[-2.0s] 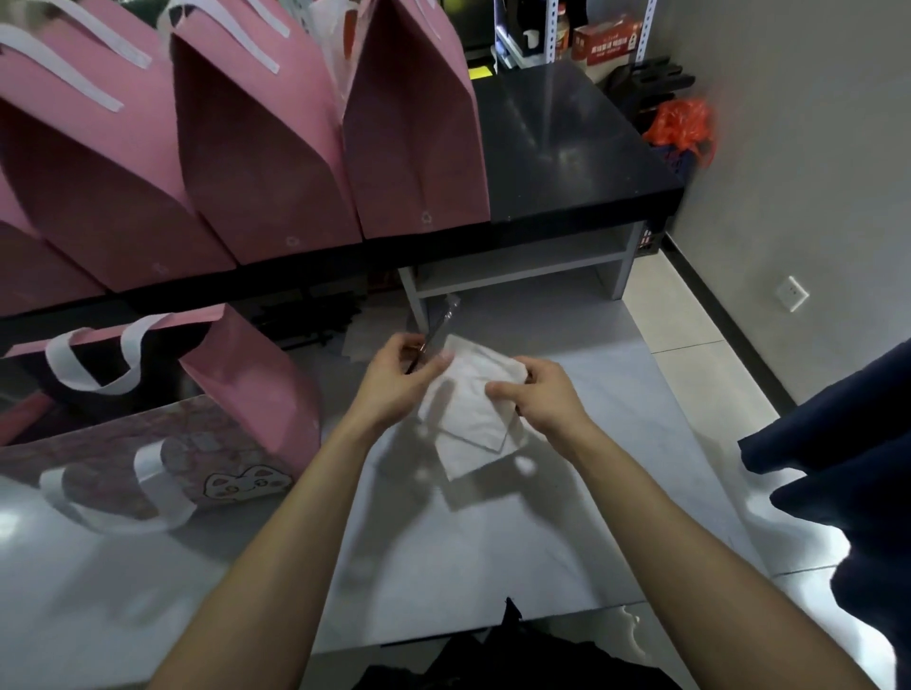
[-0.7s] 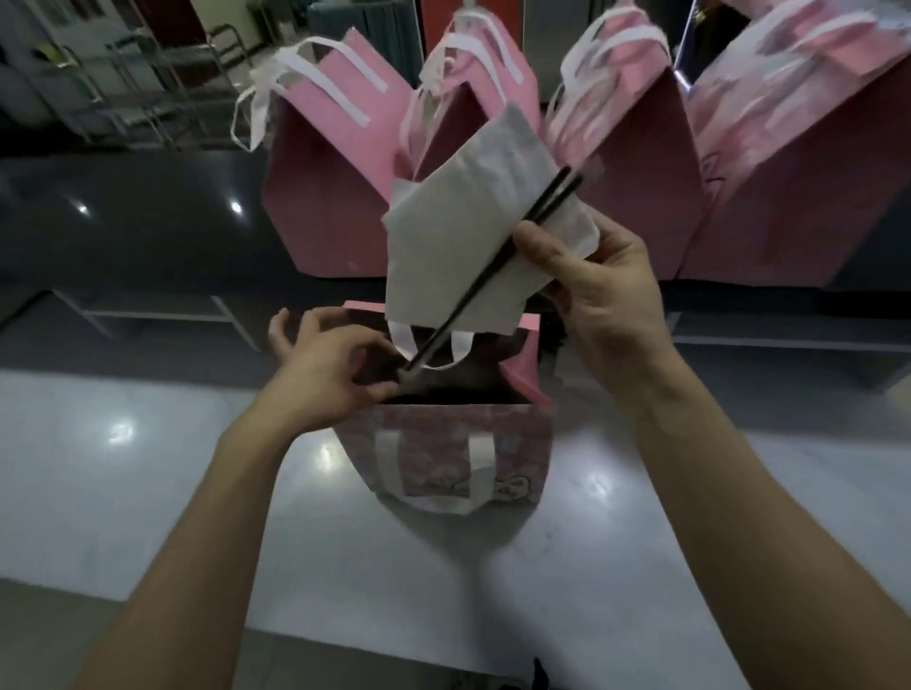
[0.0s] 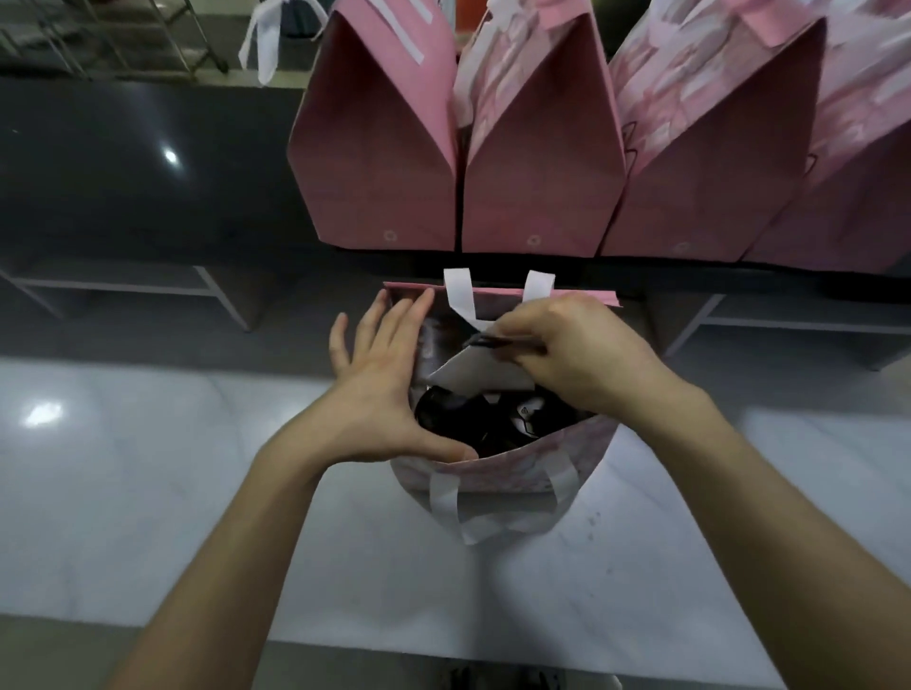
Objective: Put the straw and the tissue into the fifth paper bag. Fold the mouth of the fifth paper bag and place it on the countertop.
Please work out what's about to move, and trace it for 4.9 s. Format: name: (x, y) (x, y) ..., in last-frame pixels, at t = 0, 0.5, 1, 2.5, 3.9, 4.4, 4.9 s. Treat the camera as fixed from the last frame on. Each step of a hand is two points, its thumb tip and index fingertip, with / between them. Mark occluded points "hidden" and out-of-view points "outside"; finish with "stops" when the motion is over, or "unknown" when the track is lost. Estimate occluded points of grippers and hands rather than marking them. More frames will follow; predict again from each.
pink patterned bag with white handles: (501, 420) (499, 419) (503, 416) (503, 396) (496, 394) stops
left hand: (475, 455)/(435, 290) (476, 422)/(435, 290) (408, 386)/(391, 341) (446, 349)/(454, 310) (426, 339)/(407, 313) (429, 336)/(434, 316) (405, 337)/(414, 322)
right hand: (504, 346)/(488, 337) (501, 353)/(507, 341) (625, 393)/(625, 337) (569, 382)/(592, 345) (566, 344)/(578, 329) (568, 349)/(574, 332) (580, 347)/(575, 338)

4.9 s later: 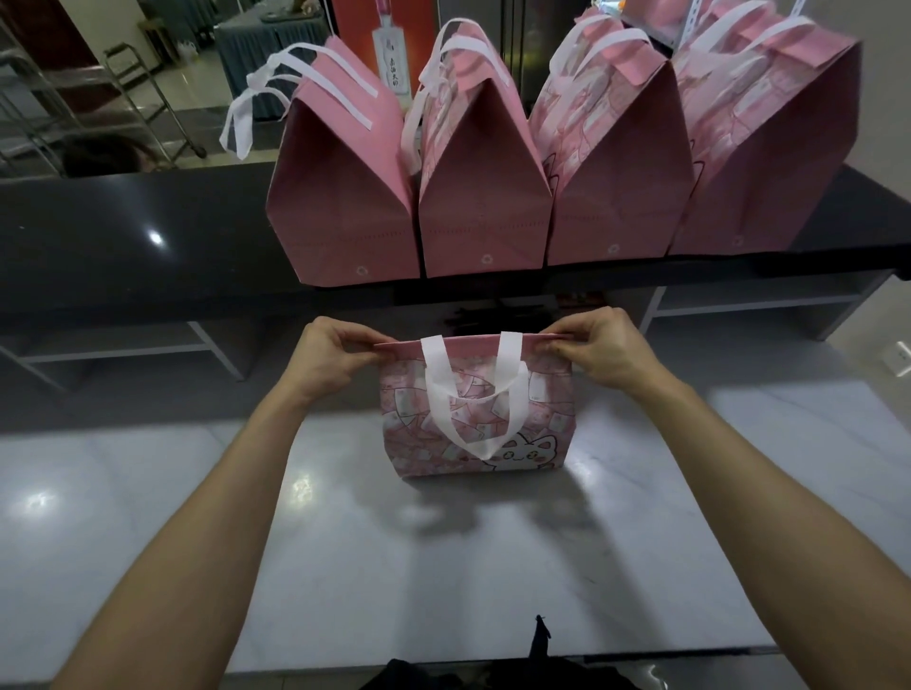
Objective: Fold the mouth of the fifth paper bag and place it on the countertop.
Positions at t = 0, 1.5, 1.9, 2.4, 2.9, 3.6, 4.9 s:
pink patterned bag with white handles: (477, 405) (474, 406) (473, 404) (469, 406) (466, 413) (471, 443) (33, 358)
left hand: (386, 358)/(393, 344) (389, 364)/(401, 340) (384, 347)/(394, 343) (367, 351)/(387, 344) (384, 352)/(398, 347) (367, 471)/(360, 412) (59, 491)/(10, 355)
right hand: (543, 347)/(537, 339) (540, 358)/(541, 342) (544, 353)/(549, 356) (545, 347)/(540, 344) (543, 357)/(544, 359) (506, 530)/(544, 411) (64, 496)/(128, 331)

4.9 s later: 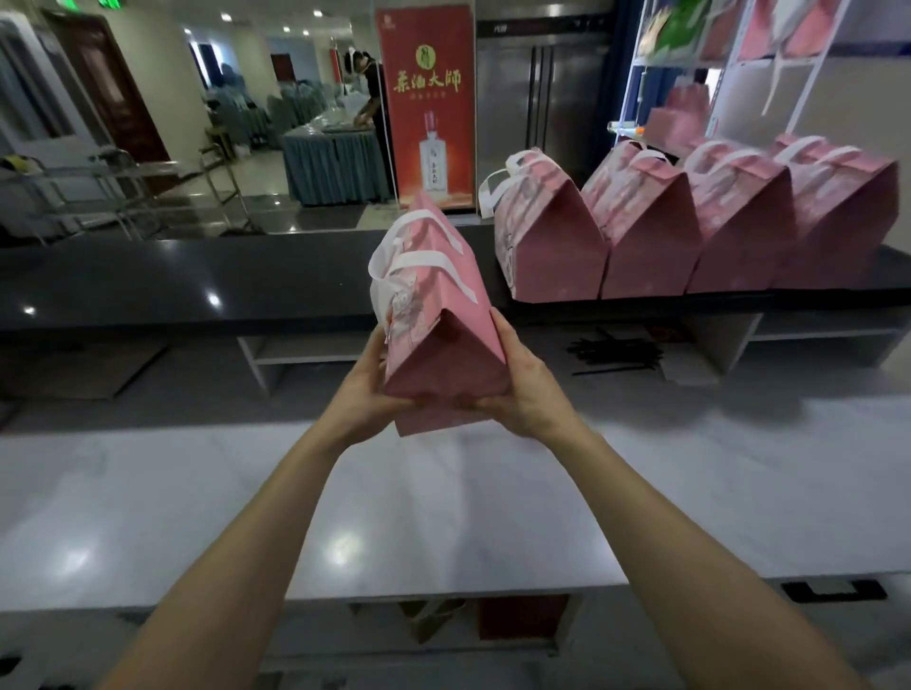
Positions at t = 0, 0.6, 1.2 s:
pink patterned bag with white handles: (438, 316) (436, 249) (455, 241)
left hand: (439, 404)/(408, 318) (444, 299)/(410, 249) (456, 275)/(427, 251)
right hand: (450, 404)/(492, 303) (447, 305)/(484, 247) (496, 411)/(509, 386)

